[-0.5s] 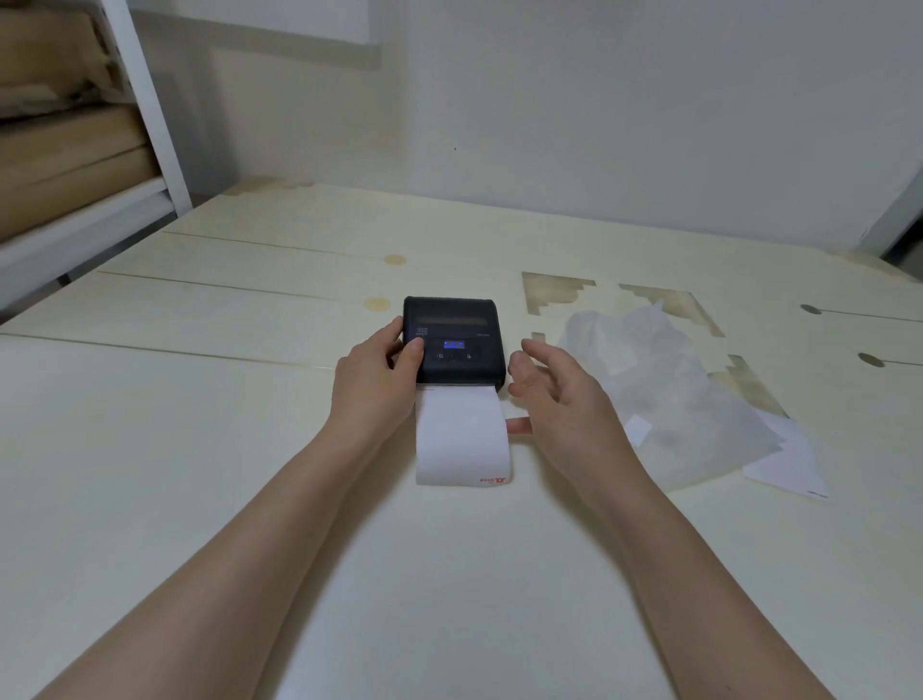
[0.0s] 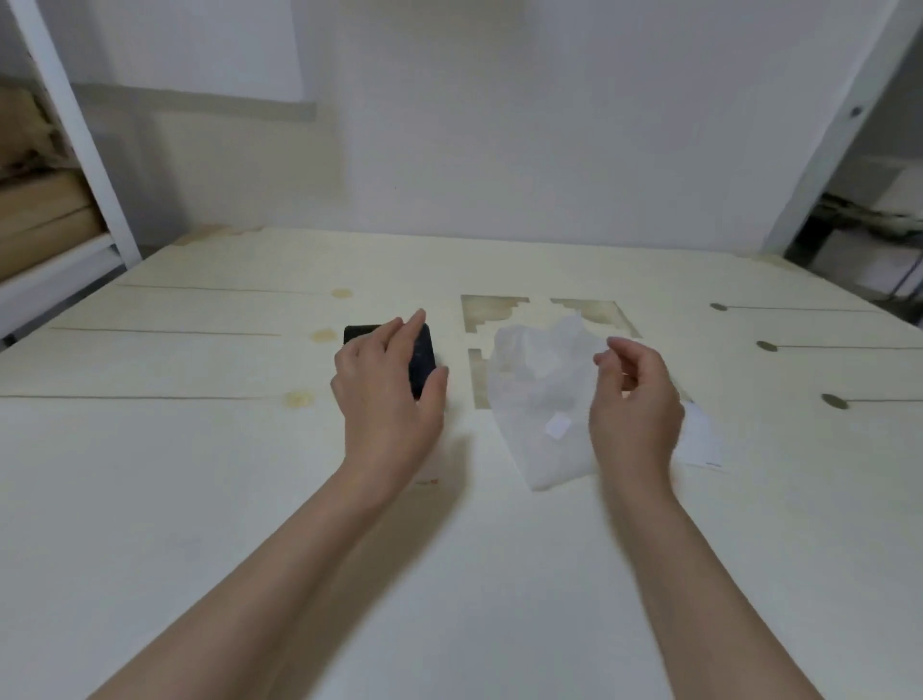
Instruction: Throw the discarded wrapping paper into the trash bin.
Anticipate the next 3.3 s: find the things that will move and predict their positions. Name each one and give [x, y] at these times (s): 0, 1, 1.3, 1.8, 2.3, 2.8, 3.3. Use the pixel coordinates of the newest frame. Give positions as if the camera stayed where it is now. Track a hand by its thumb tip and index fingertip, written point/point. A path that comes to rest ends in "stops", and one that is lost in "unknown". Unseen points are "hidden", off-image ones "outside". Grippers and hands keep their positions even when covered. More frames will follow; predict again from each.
translucent white wrapping paper: [555, 397] [601, 398] [611, 436] [763, 541] outside outside outside
white paper slip: [698, 437] [696, 364] [635, 430] [773, 521] outside outside hidden
left hand: [439, 367]/[419, 313] [575, 453]/[563, 408] [587, 454]/[556, 366] [722, 463]/[617, 360] outside outside outside
right hand: [614, 358]/[611, 340] [716, 388]/[707, 389] [653, 442]/[660, 444] [811, 555]/[807, 493] outside outside outside

